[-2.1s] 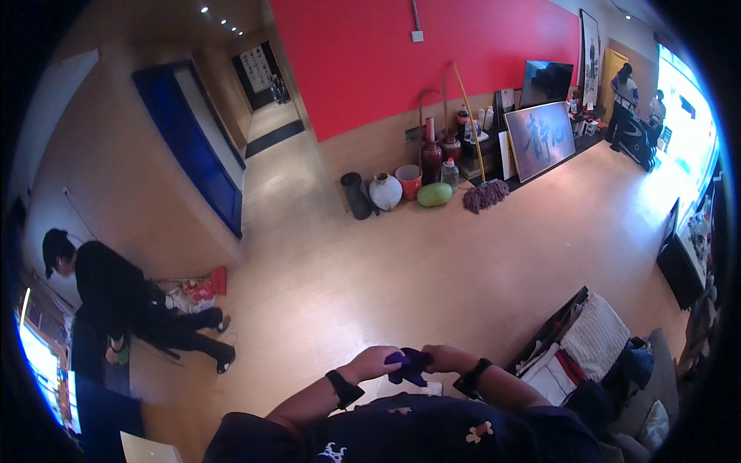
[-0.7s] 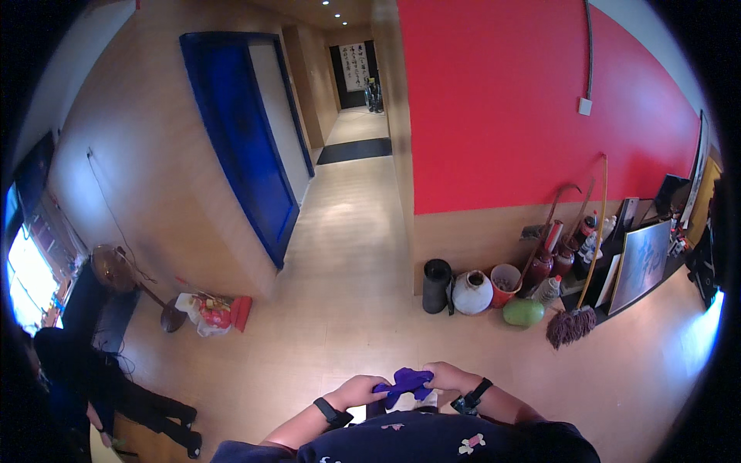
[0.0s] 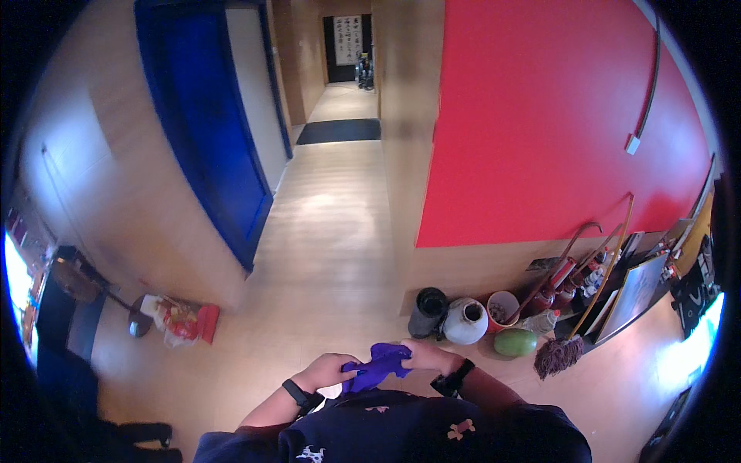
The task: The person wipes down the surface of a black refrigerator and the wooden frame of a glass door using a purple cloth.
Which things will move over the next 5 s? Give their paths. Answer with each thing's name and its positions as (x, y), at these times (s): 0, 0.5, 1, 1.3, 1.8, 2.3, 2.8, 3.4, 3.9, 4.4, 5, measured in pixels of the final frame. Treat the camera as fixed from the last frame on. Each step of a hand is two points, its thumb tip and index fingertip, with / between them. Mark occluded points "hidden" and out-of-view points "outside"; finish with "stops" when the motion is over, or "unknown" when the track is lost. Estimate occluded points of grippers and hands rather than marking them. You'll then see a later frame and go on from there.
purple cloth: (377, 367) (382, 311) (383, 235) (401, 227) (424, 178) (452, 222) (468, 196) (456, 198) (450, 180) (450, 182) (456, 174)
left hand: (357, 375)/(360, 365) (349, 326)/(358, 319) (370, 227)/(381, 220) (384, 223)/(387, 222) (414, 158)/(430, 155) (437, 246)/(457, 241) (451, 222)/(472, 199) (449, 226)/(459, 197) (446, 214)/(453, 179) (442, 213)/(451, 178) (444, 207)/(452, 173)
right hand: (401, 365)/(400, 352) (396, 314)/(389, 303) (395, 241)/(397, 230) (402, 226)/(403, 218) (409, 214)/(415, 217) (415, 244)/(439, 236) (424, 241)/(457, 229) (425, 264)/(428, 245) (418, 258)/(413, 248) (419, 258)/(415, 244) (422, 252)/(419, 236)

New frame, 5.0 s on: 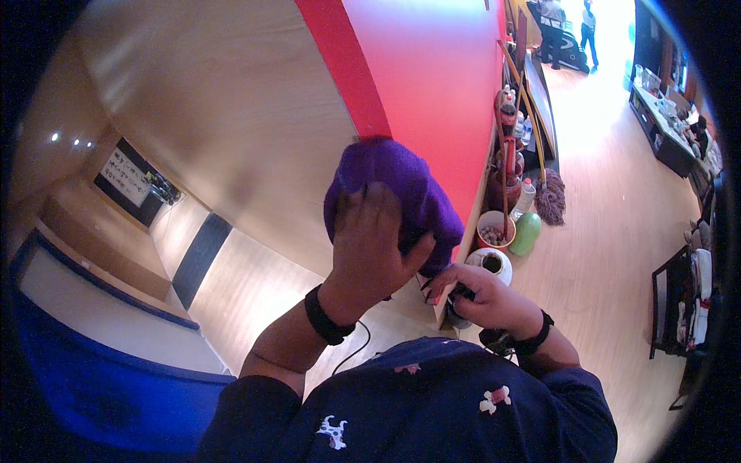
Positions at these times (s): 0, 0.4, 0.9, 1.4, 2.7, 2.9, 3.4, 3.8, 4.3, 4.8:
purple cloth: (396, 188) (393, 182) (405, 220) (428, 242) (362, 240) (383, 241) (440, 259) (437, 251) (326, 51) (183, 65)
left hand: (429, 239)/(390, 191) (433, 229)/(388, 186) (438, 260)/(407, 226) (431, 284)/(416, 270) (364, 251)/(365, 227) (386, 258)/(392, 233) (438, 292)/(436, 281) (430, 288)/(434, 281) (314, 143)/(298, 75) unknown
right hand: (457, 301)/(436, 293) (451, 304)/(430, 296) (445, 306)/(429, 299) (434, 304)/(426, 283) (382, 287)/(368, 277) (406, 291)/(393, 280) (455, 314)/(448, 298) (464, 292)/(455, 276) (461, 86)/(439, 59) unknown

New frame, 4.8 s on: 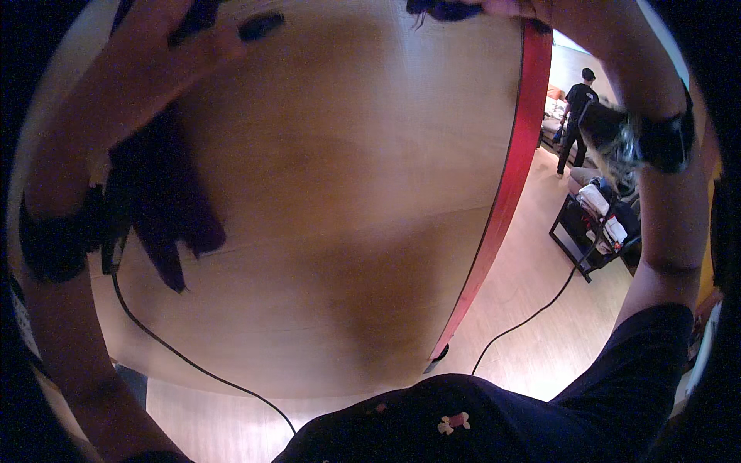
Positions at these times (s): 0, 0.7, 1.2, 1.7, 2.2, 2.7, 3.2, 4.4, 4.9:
purple cloth: (168, 185) (384, 199) (181, 188) (313, 152) (353, 309) (445, 334) (572, 349) (572, 276) (578, 242)
left hand: (245, 40)/outside (328, 279)/(376, 219) (240, 83)/outside (259, 241)/(286, 162) (327, 339)/(334, 323) (408, 370)/(417, 350) (524, 372)/(529, 350) (554, 287)/(556, 284) (570, 250)/(572, 250)
right hand: outside (445, 238)/(449, 239) outside (420, 143)/(410, 181) (408, 312)/(397, 296) (484, 335)/(474, 327) (570, 366)/(565, 353) (591, 286)/(586, 282) (594, 246)/(588, 245)

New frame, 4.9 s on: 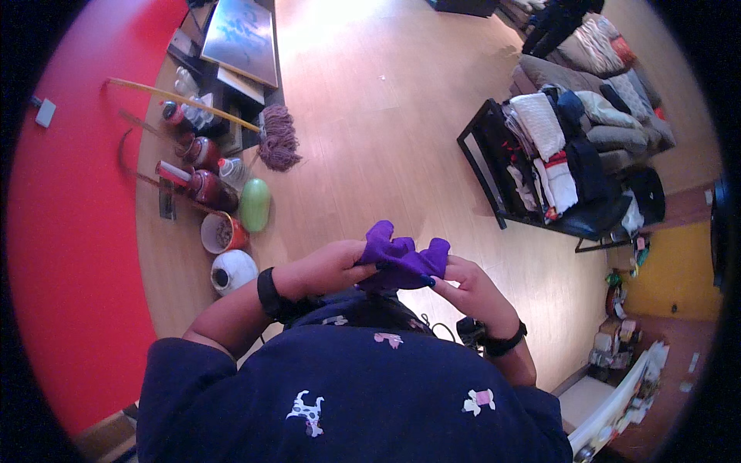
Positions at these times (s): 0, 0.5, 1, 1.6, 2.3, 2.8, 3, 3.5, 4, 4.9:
purple cloth: (401, 259) (382, 173) (375, 97) (388, 34) outside outside outside outside outside outside
left hand: (375, 274)/(385, 267) (367, 202)/(371, 186) (353, 117)/(363, 110) (371, 41)/(377, 34) (347, 4)/(355, 0) outside outside outside outside outside
right hand: (431, 282)/(420, 274) (412, 181)/(405, 178) (406, 102)/(417, 107) (425, 42)/(421, 43) outside outside outside outside outside outside

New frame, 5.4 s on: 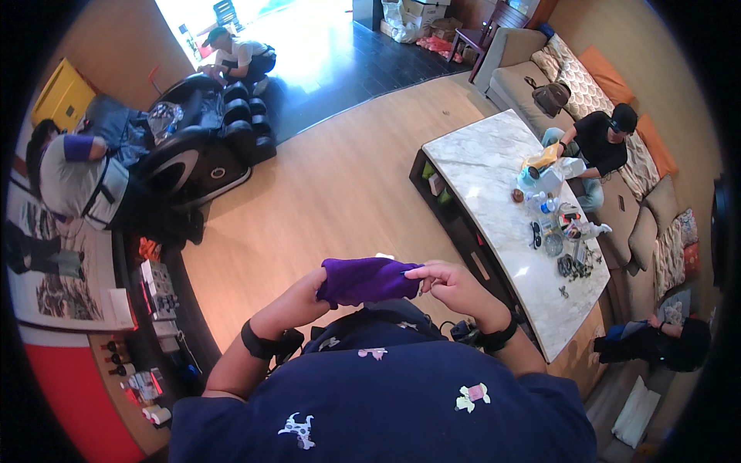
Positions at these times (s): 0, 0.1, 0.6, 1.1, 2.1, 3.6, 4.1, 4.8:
purple cloth: (367, 280) (368, 256) (370, 157) (366, 83) (347, 27) outside outside outside
left hand: (328, 308)/(350, 277) (329, 280)/(350, 254) (335, 182)/(352, 156) (338, 100)/(354, 82) (330, 36)/(337, 27) (317, 3)/(317, 6) outside outside
right hand: (430, 289)/(408, 278) (431, 264)/(408, 251) (426, 163)/(405, 153) (416, 93)/(396, 86) (381, 25)/(367, 23) outside outside outside

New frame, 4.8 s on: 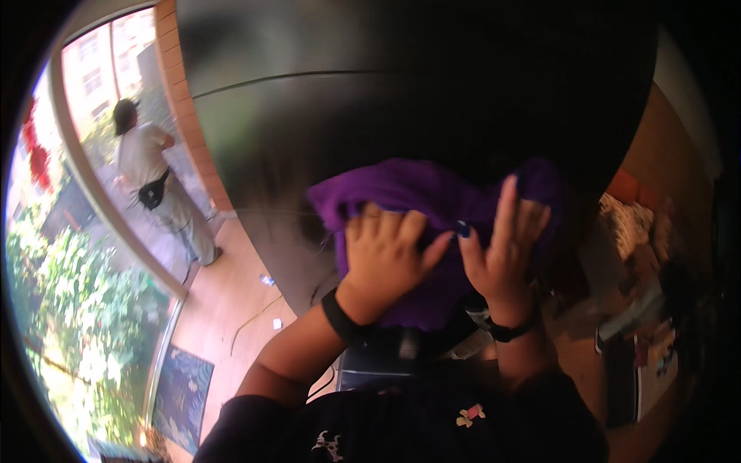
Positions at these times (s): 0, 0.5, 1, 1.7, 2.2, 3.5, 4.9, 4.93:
purple cloth: (428, 214) (302, 240) (360, 249) (451, 278) (455, 263) (409, 315) (402, 329) (400, 328)
left hand: (444, 235)/(417, 212) (317, 255)/(284, 222) (371, 269)/(331, 232) (474, 293)/(482, 270) (478, 293)/(480, 281) (421, 329)/(411, 306) (401, 366)/(425, 362) (401, 366)/(423, 361)
right hand: (466, 229)/(510, 177) (294, 276)/(284, 235) (361, 284)/(370, 245) (480, 293)/(489, 262) (484, 297)/(511, 266) (430, 347)/(423, 327) (408, 364)/(442, 337) (402, 359)/(429, 337)

